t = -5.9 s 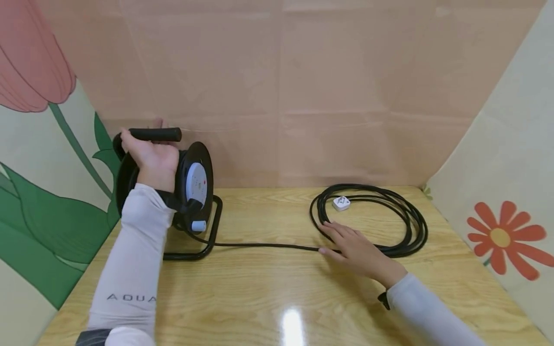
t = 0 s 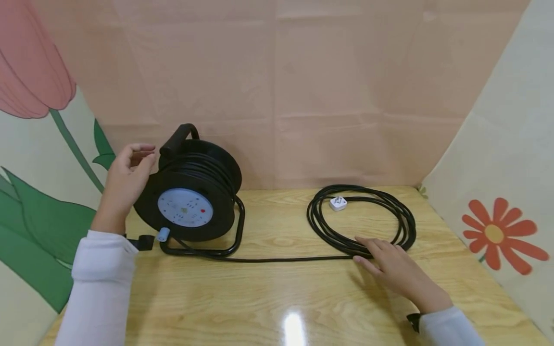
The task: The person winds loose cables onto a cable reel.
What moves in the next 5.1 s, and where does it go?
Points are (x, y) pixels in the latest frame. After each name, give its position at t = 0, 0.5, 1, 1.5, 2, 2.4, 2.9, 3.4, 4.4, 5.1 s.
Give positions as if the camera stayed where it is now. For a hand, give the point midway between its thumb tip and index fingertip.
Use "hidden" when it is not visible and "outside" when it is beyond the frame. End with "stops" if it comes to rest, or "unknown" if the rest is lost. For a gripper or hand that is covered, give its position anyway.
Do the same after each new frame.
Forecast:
left hand: (167, 148) (168, 211) (179, 235) (182, 238) (183, 238) (184, 239) (184, 239) (181, 236) (169, 229) (169, 226)
right hand: (370, 249) (369, 247) (367, 247) (349, 248) (325, 259) (328, 256) (337, 240) (341, 244) (364, 244) (392, 240)

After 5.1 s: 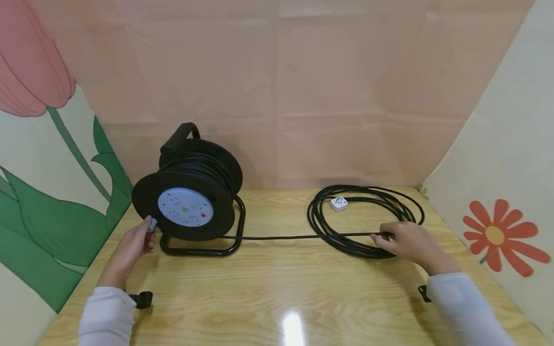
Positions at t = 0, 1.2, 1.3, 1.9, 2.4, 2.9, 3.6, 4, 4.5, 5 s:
left hand: (169, 225) (153, 204) (152, 201) (156, 189) (163, 184) (178, 183) (196, 179) (209, 182) (225, 190) (240, 205)
right hand: (393, 241) (378, 230) (375, 230) (364, 226) (360, 226) (350, 222) (339, 215) (336, 216) (328, 214) (316, 217)

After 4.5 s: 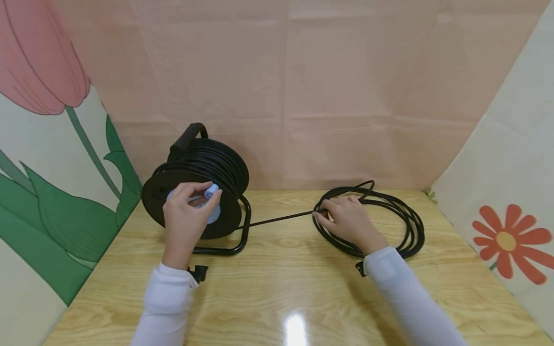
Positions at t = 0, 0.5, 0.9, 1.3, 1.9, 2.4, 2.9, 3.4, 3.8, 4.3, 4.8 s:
left hand: (231, 189) (246, 204) (249, 212) (250, 223) (245, 233) (239, 237) (230, 243) (221, 245) (215, 246) (204, 245) (196, 242)
right hand: (333, 215) (321, 218) (315, 220) (307, 223) (299, 227) (299, 229) (290, 226) (286, 227) (287, 223) stops

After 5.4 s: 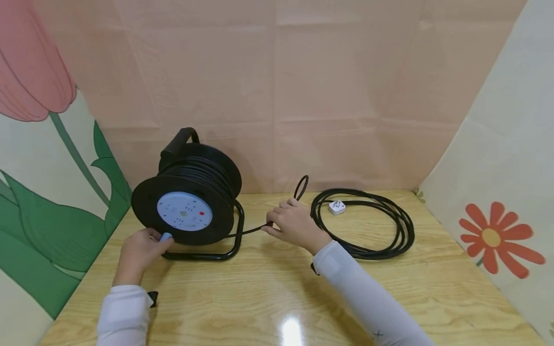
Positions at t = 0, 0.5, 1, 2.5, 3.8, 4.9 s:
left hand: (180, 244) (182, 243) (183, 243) (176, 236) (156, 216) (153, 197)
right hand: (281, 228) (297, 234) (342, 234) (362, 216) (333, 218) (306, 222)

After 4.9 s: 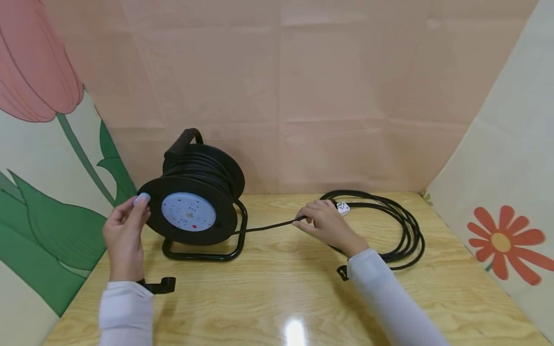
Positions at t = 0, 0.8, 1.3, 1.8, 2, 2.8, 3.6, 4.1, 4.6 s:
left hand: (157, 197) (168, 188) (180, 185) (188, 184) (193, 184) (219, 191) (235, 200) (240, 206) (241, 209)
right hand: (310, 224) (294, 220) (284, 226) (279, 228) (279, 230) (270, 234) (267, 239) (290, 247) (333, 248)

